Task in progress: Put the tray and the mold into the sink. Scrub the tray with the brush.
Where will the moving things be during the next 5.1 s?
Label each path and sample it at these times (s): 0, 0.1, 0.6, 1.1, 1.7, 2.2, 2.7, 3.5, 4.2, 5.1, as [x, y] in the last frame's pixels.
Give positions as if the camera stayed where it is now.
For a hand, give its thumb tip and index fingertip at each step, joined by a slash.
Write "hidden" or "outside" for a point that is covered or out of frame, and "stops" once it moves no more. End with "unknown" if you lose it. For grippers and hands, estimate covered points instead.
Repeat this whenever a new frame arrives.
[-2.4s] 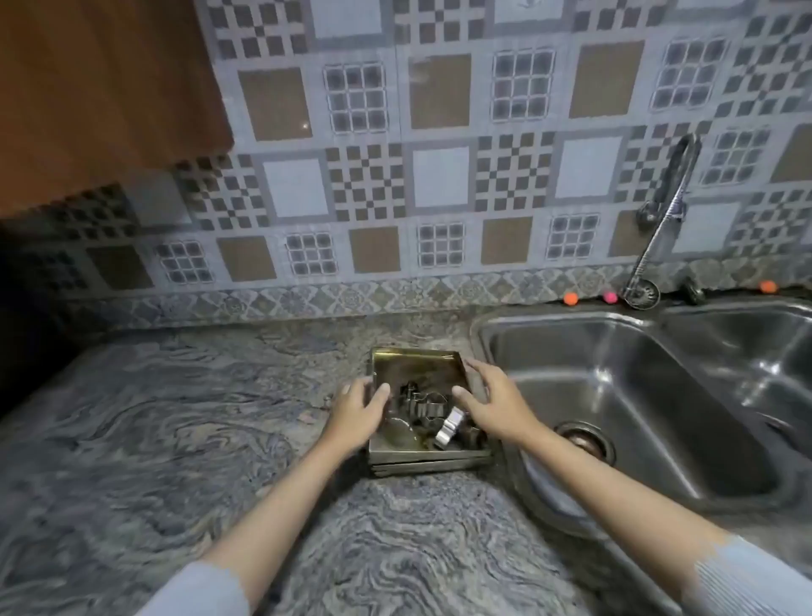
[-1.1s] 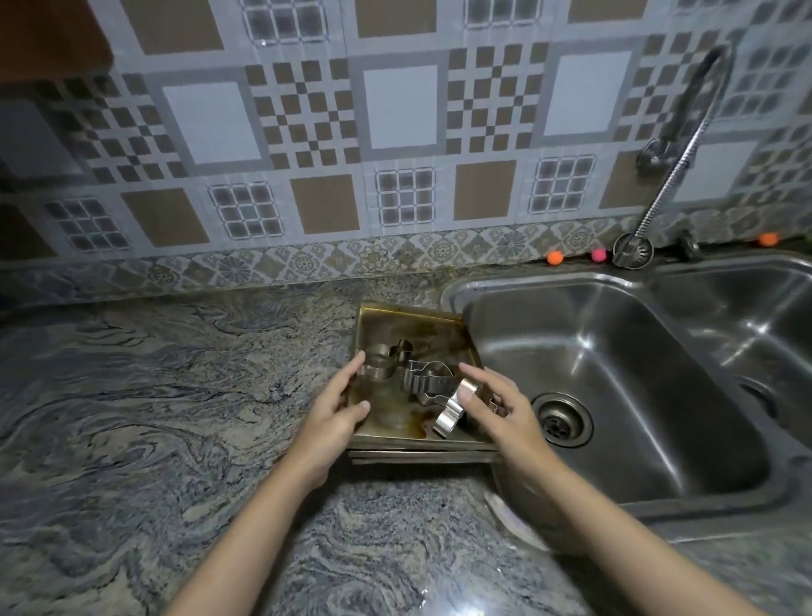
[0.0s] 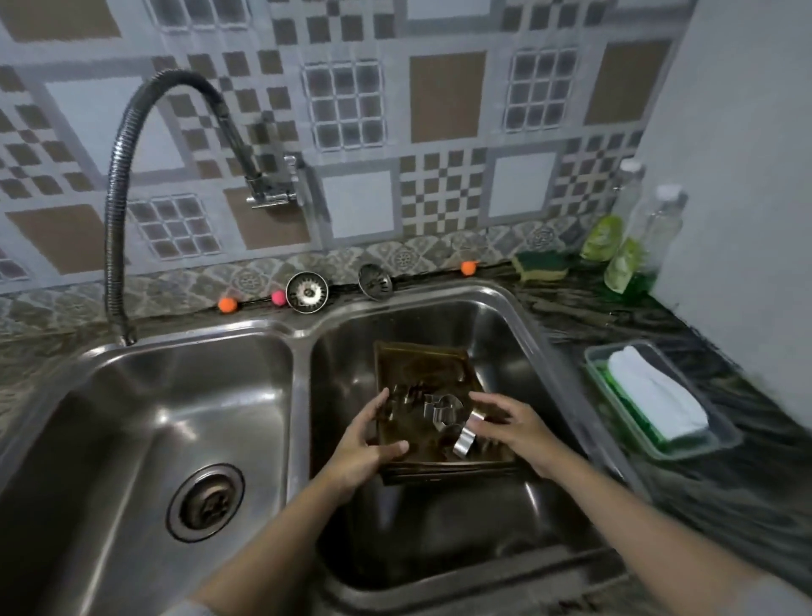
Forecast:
metal baking tray: [431, 406] [436, 407] [431, 416] [423, 418] [423, 418] [423, 418] [423, 418] [426, 424] [424, 414] [429, 397]
bunch of metal cookie cutter molds: [441, 415] [442, 415] [437, 433] [439, 440] [447, 445] [446, 447] [452, 491] [447, 519] stops
white scrub brush with green bristles: [653, 396] [653, 396] [653, 396] [653, 396] [653, 396] [653, 396] [653, 396] [653, 396] hidden [638, 384]
left hand: [408, 452]/[392, 393] [420, 449]/[397, 391] [416, 458]/[395, 409] [425, 435]/[404, 389] [435, 449]/[438, 408] [431, 441]/[430, 414] [438, 496]/[438, 464] [420, 469]/[405, 446] [393, 454]/[390, 411] [372, 427]/[380, 384]
right hand: [467, 427]/[465, 397] [465, 428]/[464, 397] [451, 435]/[450, 401] [453, 464]/[466, 409] [458, 469]/[455, 415] [456, 460]/[458, 420] [479, 505]/[464, 462] [474, 451]/[473, 432] [463, 418]/[467, 411] [627, 385]/[630, 349]

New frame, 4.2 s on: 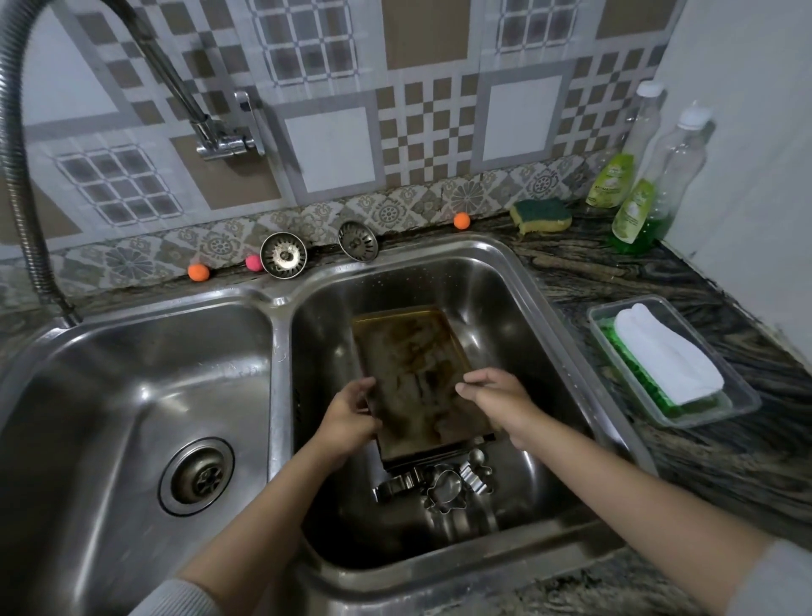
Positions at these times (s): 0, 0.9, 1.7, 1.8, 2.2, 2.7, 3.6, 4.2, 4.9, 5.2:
metal baking tray: [416, 381] [418, 366] [467, 376] [459, 383] [454, 370] [423, 361] [413, 339] [372, 315] [388, 320] [368, 324]
white scrub brush with green bristles: hidden [647, 345] [502, 349] [489, 359] [453, 376] [468, 333] [447, 278] [425, 344] [367, 346] [474, 278]
left hand: [382, 426]/[378, 381] [354, 404]/[360, 357] [426, 416]/[429, 376] [414, 425]/[420, 385] [396, 425]/[402, 382] [356, 406]/[365, 365] [351, 371]/[360, 333] [322, 344]/[330, 310] [334, 364]/[340, 331] [296, 369]/[300, 338]
right hand: [455, 387]/[460, 378] [635, 347]/[639, 306] [490, 349]/[489, 294] [469, 371]/[482, 300] [437, 384]/[447, 305] [446, 341]/[467, 272] [431, 280]/[460, 234] [409, 351]/[434, 300] [354, 373]/[374, 299] [457, 290]/[485, 228]

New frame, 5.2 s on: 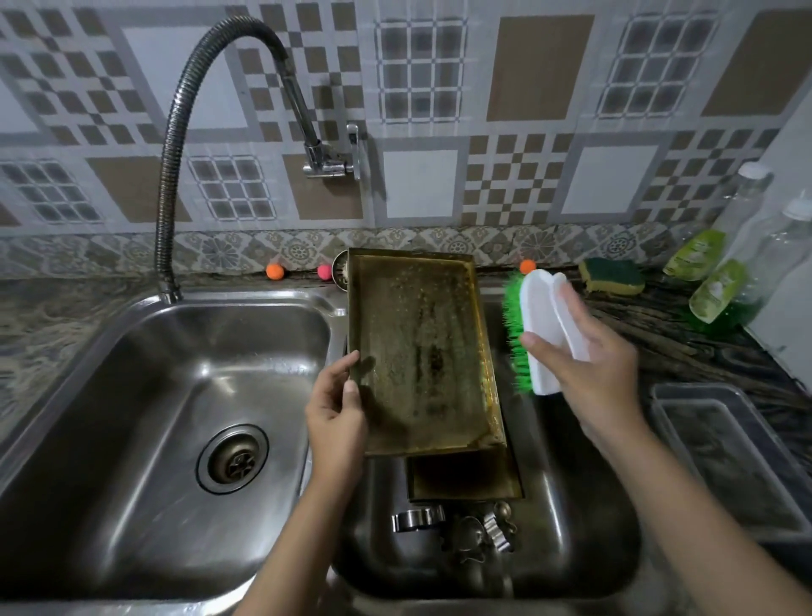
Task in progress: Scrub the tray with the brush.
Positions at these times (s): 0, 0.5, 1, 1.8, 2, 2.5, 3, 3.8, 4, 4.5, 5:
metal baking tray: [421, 352] [466, 361] [478, 371] [471, 397] [479, 396] [489, 400] [411, 340] [442, 394] [452, 411] [435, 419] [438, 416]
white scrub brush with green bristles: [540, 331] [556, 353] [554, 355] [482, 374] [515, 351] [488, 320] [430, 415] [461, 382] [470, 339] [506, 401] [491, 421]
left hand: [350, 382]/[362, 354] [383, 391]/[392, 366] [488, 391]/[470, 348] [444, 389]/[419, 336] [445, 401]/[418, 339] [458, 390]/[429, 330] [387, 355]/[363, 307] [414, 392]/[402, 348] [417, 410]/[405, 360] [393, 427]/[383, 369] [454, 480]/[463, 387]
right hand: [521, 340]/[559, 284] [513, 381]/[520, 343] [512, 372]/[517, 342] [471, 377]/[496, 311] [505, 344]/[531, 294] [481, 317]/[511, 261] [423, 419]/[451, 357] [453, 375]/[481, 324] [459, 331]/[487, 291] [490, 393]/[518, 348] [456, 382]/[465, 350]

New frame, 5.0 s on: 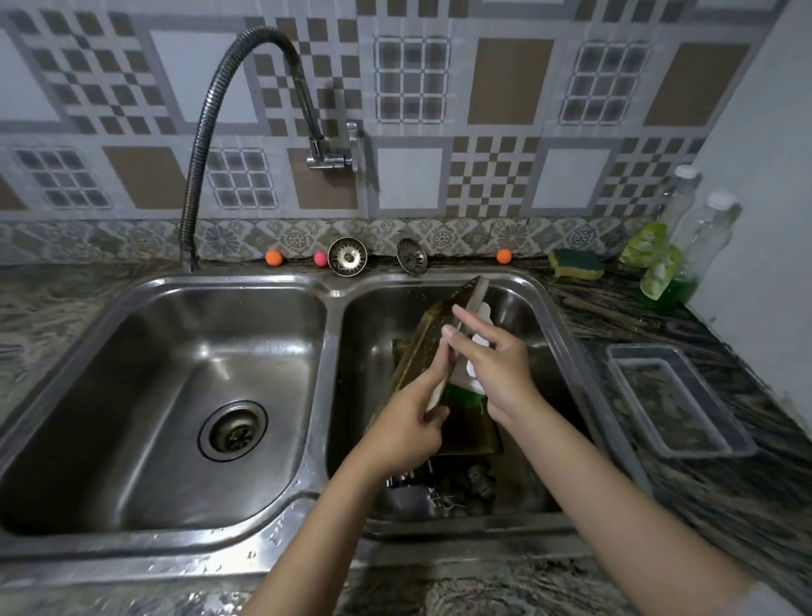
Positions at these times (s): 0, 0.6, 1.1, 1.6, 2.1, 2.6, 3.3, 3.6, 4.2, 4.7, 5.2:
metal baking tray: [431, 356] [421, 383] [332, 350] [228, 400] [243, 421] stops
metal baking tray: [466, 429] [466, 429] [466, 429] [466, 429] [466, 429] [441, 379] [471, 367] [475, 367] [496, 354] [523, 356] [478, 344]
white scrub brush with green bristles: [475, 362] [503, 354] [460, 334] [433, 372] [464, 384] [552, 380] [661, 384] [656, 387] [669, 374] [480, 327] [466, 304]
left hand: [445, 412]/[451, 333] [373, 362]/[377, 334] [273, 356]/[285, 328] [175, 406]/[185, 384] [281, 337]/[275, 328] [409, 406]/[401, 387] [417, 380]/[414, 334] [403, 380]/[398, 333] [406, 366]/[410, 325] [420, 363]/[426, 331] [397, 361]/[403, 334]
right hand: [446, 330]/[452, 305] [476, 333]/[478, 318] [443, 322]/[462, 316] [420, 365]/[434, 353] [450, 383]/[478, 379] [538, 384]/[575, 383] [648, 395]/[654, 361] [646, 401]/[649, 362] [656, 382]/[662, 338] [475, 336]/[476, 290] [456, 308]/[463, 269]

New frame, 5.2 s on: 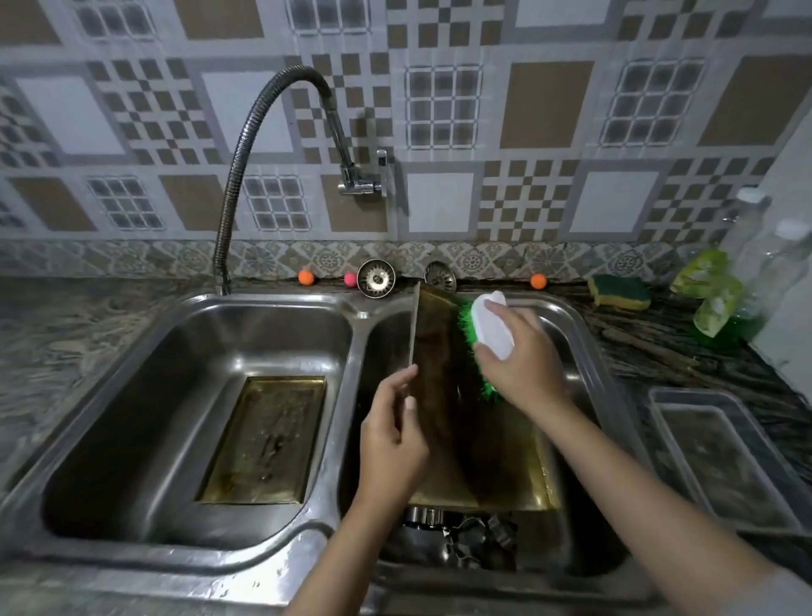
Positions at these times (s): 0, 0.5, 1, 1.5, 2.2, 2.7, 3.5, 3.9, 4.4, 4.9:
metal baking tray: [472, 409] [449, 367] [420, 363] [433, 386] [410, 362] [447, 367] [458, 404] [435, 376] [407, 386] [425, 383]
white scrub brush with green bristles: [488, 338] [451, 356] [419, 395] [473, 363] [539, 356] [529, 346] [495, 388] [437, 402] [448, 396] [474, 380]
left hand: [410, 396]/[418, 368] [399, 372]/[406, 344] [368, 375]/[374, 350] [375, 381]/[387, 356] [340, 381]/[344, 352] [388, 389]/[389, 364] [458, 395]/[461, 358] [406, 386]/[400, 347] [377, 395]/[368, 354] [390, 386]/[385, 347]
right hand: [477, 342]/[486, 300] [442, 364]/[450, 316] [418, 408]/[415, 360] [462, 366]/[469, 328] [510, 365]/[527, 316] [496, 374]/[503, 343] [473, 400]/[478, 364] [428, 424]/[437, 355] [438, 407]/[445, 351] [461, 380]/[482, 332]

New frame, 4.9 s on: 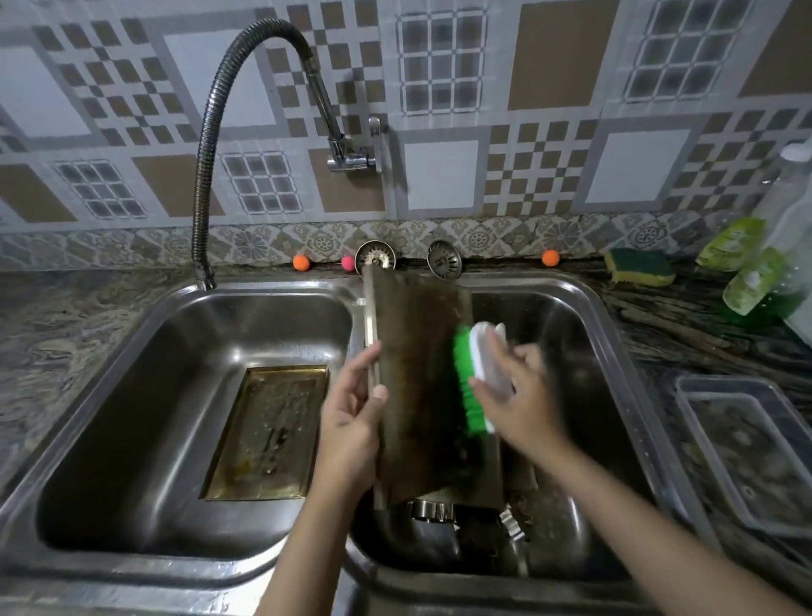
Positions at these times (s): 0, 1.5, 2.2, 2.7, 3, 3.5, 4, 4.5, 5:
metal baking tray: [429, 387] [469, 406] [294, 404] [262, 412] [275, 426] stops
metal baking tray: [430, 498] [430, 498] [430, 498] [430, 498] [430, 498] [439, 428] [500, 427] [564, 433] [602, 459]
white scrub brush with green bristles: [483, 375] [549, 338] [386, 350] [435, 434] [454, 443] [545, 431] [789, 419] [734, 431] [599, 425]
left hand: [390, 388]/[383, 345] [430, 402]/[404, 372] [247, 407]/[258, 382] [219, 415]/[229, 397] [248, 419]/[249, 405] [428, 421]/[427, 418] [438, 406]/[438, 390] [447, 391]/[450, 366] [479, 418]/[486, 382]
right hand: [469, 375]/[491, 323] [515, 353]/[514, 322] [360, 329]/[365, 313] [428, 401]/[434, 397] [451, 412]/[451, 410] [517, 431]/[533, 404] [759, 419]/[765, 385] [723, 451]/[714, 404] [583, 428]/[586, 379]

